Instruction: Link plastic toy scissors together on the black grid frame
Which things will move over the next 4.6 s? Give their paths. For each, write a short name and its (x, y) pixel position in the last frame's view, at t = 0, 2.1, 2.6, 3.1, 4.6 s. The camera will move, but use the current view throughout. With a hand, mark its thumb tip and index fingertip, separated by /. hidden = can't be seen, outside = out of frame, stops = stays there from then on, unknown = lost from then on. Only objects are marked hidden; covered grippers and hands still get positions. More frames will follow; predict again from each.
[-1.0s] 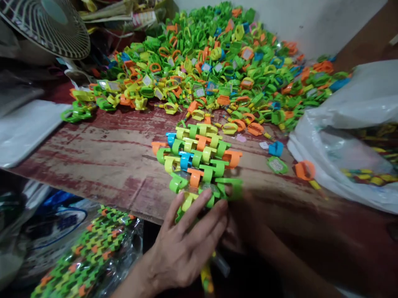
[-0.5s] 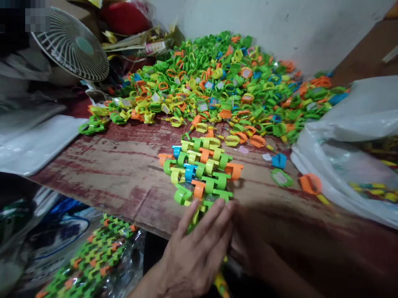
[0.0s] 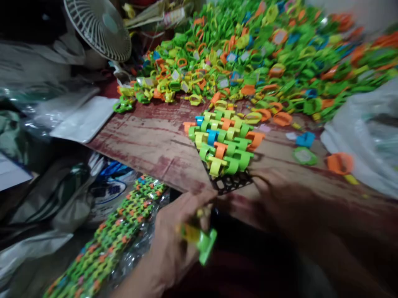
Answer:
green plastic toy with yellow tip: hidden (282, 155) (267, 156) (253, 157) hidden
green plastic toy with yellow tip: (204, 243) (286, 179) (254, 175) (253, 189) (277, 154)
left hand: (210, 216)/(219, 200) (229, 190)/(251, 167) (225, 196)/(242, 174) (217, 200)/(240, 171) (252, 162)/(271, 154)
right hand: (252, 186)/(242, 181) (248, 169)/(243, 176) unknown

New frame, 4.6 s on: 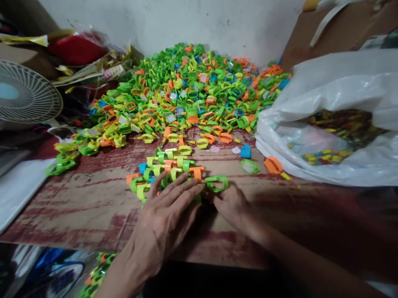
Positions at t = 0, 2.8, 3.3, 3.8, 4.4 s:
green plastic toy with yellow tip: (216, 184) (207, 177) stops
orange plastic toy with yellow tip: (225, 138) (225, 138) (223, 137) (235, 191) (218, 250)
right hand: (211, 192)/(211, 200) (234, 145)/(224, 144) (226, 133)/(225, 137) (239, 192)/(232, 190) (232, 234)/(219, 218)

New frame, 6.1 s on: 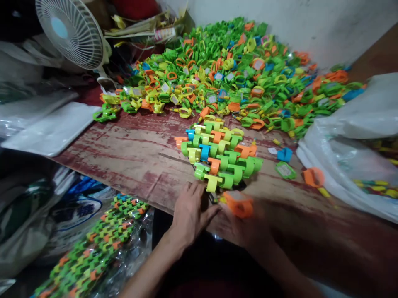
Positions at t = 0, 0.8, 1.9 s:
orange plastic toy with yellow tip: (239, 206) hidden (215, 202)
left hand: (216, 205)/(211, 188) (213, 204)/(210, 189) (210, 200)/(207, 186)

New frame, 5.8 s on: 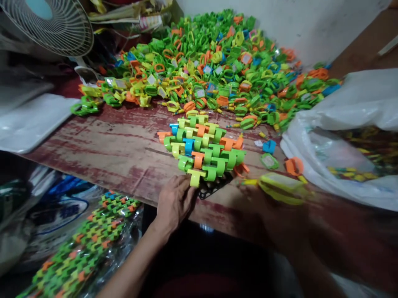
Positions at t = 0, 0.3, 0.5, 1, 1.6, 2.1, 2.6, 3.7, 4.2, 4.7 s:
yellow plastic toy: (281, 189) (261, 204) (234, 200) (222, 195) (211, 191) (215, 191) (206, 189) (207, 184) stops
left hand: (194, 185)/(197, 187) (194, 183)/(198, 187) (194, 182)/(199, 183) (195, 184)/(200, 182) (194, 185)/(200, 181) (192, 188)/(195, 180) (208, 189)/(216, 172) unknown
right hand: (251, 185)/(253, 185) (234, 198)/(234, 200) (213, 198)/(207, 195) (209, 198)/(204, 196) (208, 191)/(203, 194) (206, 194)/(201, 192) (207, 199)/(196, 186) (251, 172)/(253, 181) (239, 126)/(233, 126) unknown

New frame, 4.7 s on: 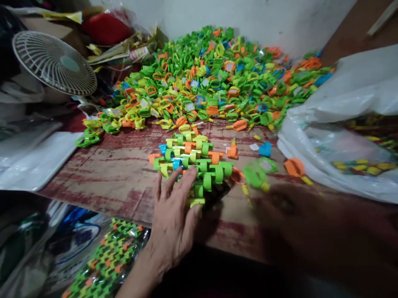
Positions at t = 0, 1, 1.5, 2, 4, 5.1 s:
orange plastic toy with yellow tip: (237, 175) (237, 175) (237, 175) (237, 175) (228, 197) (219, 192)
green plastic toy with yellow tip: hidden (227, 203) (214, 204) (211, 201) stops
left hand: (196, 202)/(197, 174) (194, 203)/(203, 180) (199, 204)/(201, 178) (215, 199)/(215, 175) (210, 201)/(212, 176) (212, 198)/(209, 176)

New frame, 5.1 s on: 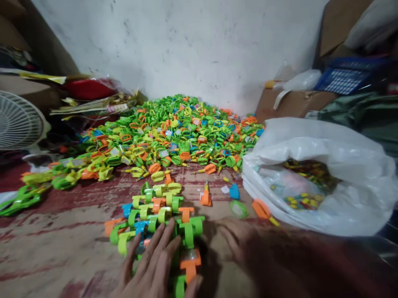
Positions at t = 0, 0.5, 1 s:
right hand: (226, 229)/(212, 228) (220, 168)/(224, 170) (233, 177)/(233, 174)

